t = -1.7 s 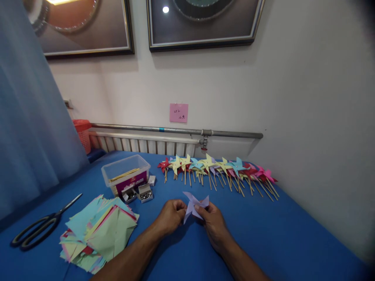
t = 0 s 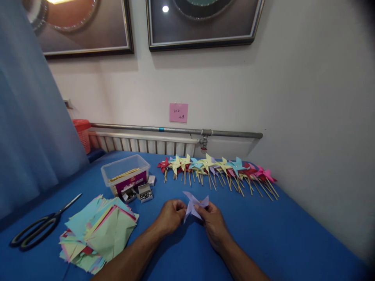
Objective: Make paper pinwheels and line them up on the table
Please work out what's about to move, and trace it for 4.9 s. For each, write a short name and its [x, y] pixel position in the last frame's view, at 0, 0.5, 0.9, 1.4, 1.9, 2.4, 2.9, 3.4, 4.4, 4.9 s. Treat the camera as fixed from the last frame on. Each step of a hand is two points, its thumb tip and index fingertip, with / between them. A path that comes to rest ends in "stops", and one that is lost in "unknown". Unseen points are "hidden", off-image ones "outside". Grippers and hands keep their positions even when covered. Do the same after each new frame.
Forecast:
purple paper pinwheel on a stick: [194, 205] [194, 205] [194, 204] [194, 205] [194, 204] [194, 204] [195, 203] [197, 202] [182, 181] [180, 181]
left hand: [187, 211]/[187, 213] [186, 211]/[187, 214] [185, 211]/[187, 213] [185, 211]/[186, 213] [186, 211]/[186, 213] [187, 211]/[187, 214] [187, 211]/[187, 214] [187, 213]/[186, 215] [189, 200]/[182, 205] [189, 201]/[183, 205]
right hand: [195, 203]/[194, 202] [195, 203]/[194, 202] [195, 203]/[194, 202] [195, 203]/[194, 202] [194, 202]/[194, 202] [194, 202]/[194, 201] [195, 201]/[195, 200] [197, 200]/[198, 198] [187, 214]/[187, 220] [188, 215]/[187, 219]

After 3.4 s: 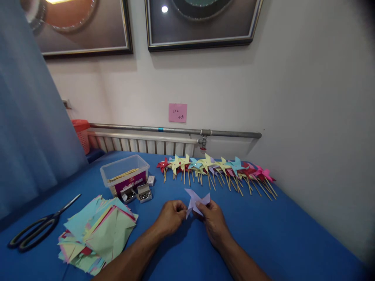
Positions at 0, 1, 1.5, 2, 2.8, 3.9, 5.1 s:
purple paper pinwheel on a stick: [196, 201] [181, 181] [178, 181] [254, 168] [260, 170] stops
left hand: [186, 213]/[185, 215] [188, 200]/[182, 205] [188, 201]/[182, 205] [190, 210]/[186, 213] [191, 213]/[187, 216] [184, 212]/[186, 214] [107, 229]/[110, 221]
right hand: [196, 199]/[197, 198] [186, 214]/[186, 220] [187, 215]/[186, 219] [261, 193]/[257, 196] [273, 191]/[271, 195] [184, 214]/[184, 220] [184, 214]/[184, 221]

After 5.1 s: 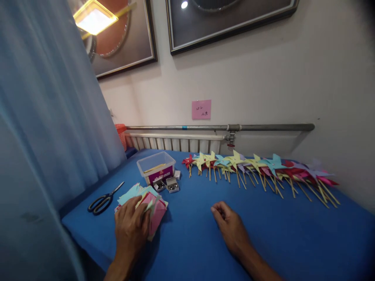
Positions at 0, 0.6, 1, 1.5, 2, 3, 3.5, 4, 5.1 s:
light green pinwheel paper: [150, 206] [225, 199] [218, 200] [219, 206] [222, 208] [223, 204] [220, 206] [221, 208] [220, 211]
left hand: [148, 208]/[149, 203] [219, 190]/[216, 194] [215, 194]/[209, 195] [215, 196]/[209, 196] [210, 198]/[210, 201] [217, 201]/[215, 201] [217, 202]/[211, 202] [218, 204]/[213, 204] [219, 207]/[214, 207]
right hand: [212, 206]/[212, 213] [224, 196]/[221, 192] [221, 197]/[217, 193] [222, 196]/[216, 197] [220, 199]/[217, 200] [220, 200]/[219, 198] [217, 202]/[216, 199] [222, 197]/[225, 199] [220, 198]/[219, 196]

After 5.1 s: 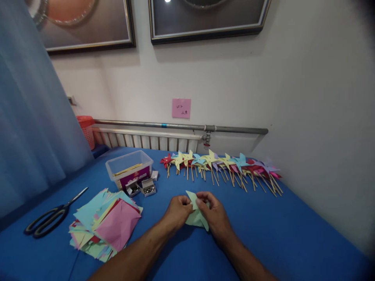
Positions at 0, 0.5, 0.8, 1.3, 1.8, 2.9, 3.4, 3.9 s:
right hand: [196, 198]/[196, 196] [198, 202]/[196, 201] [199, 203]/[194, 194] [199, 202]/[192, 200] [200, 206]/[190, 201] [199, 204]/[194, 193] [201, 200]/[197, 197] [199, 206]/[195, 193]

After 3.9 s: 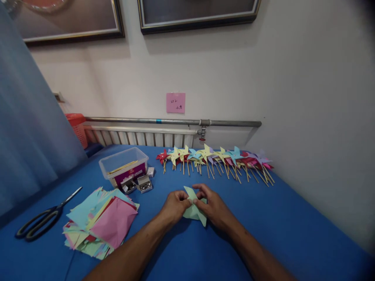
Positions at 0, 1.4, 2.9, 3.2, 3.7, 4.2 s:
light green pinwheel paper: [194, 206] [192, 205] [185, 197] [185, 198] stops
left hand: [194, 201]/[188, 202] [194, 202]/[187, 201] [185, 194]/[180, 195] [187, 195]/[181, 196] [189, 195]/[183, 196] [192, 196]/[184, 197]
right hand: [194, 199]/[191, 187] [193, 203]/[189, 194] [193, 203]/[188, 199] [193, 195]/[191, 202] [191, 195]/[195, 201] [191, 196]/[194, 203]

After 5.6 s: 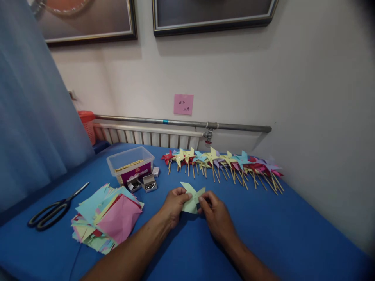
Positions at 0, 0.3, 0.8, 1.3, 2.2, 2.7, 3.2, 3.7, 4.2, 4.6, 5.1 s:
light green pinwheel paper: [193, 198] [193, 201] [192, 202] [186, 193] [190, 191] [193, 194] [193, 194] [196, 200] [196, 200] [200, 196] [200, 198]
left hand: [194, 195]/[186, 195] [197, 196]/[189, 197] [197, 198]/[190, 199] [190, 192]/[183, 193] [192, 193]/[186, 194] [194, 195]/[188, 197] [195, 196]/[188, 198] [196, 197]/[191, 198] [197, 198]/[192, 198] [175, 178]/[175, 181] [150, 183]/[150, 185]
right hand: [199, 196]/[198, 203] [199, 196]/[199, 204] [197, 197]/[198, 205] [190, 208]/[186, 203] [194, 197]/[193, 204] [194, 199]/[198, 207] [191, 202]/[196, 209] [193, 198]/[194, 193] [194, 197]/[198, 201] [201, 194]/[200, 194] [200, 195]/[199, 196]

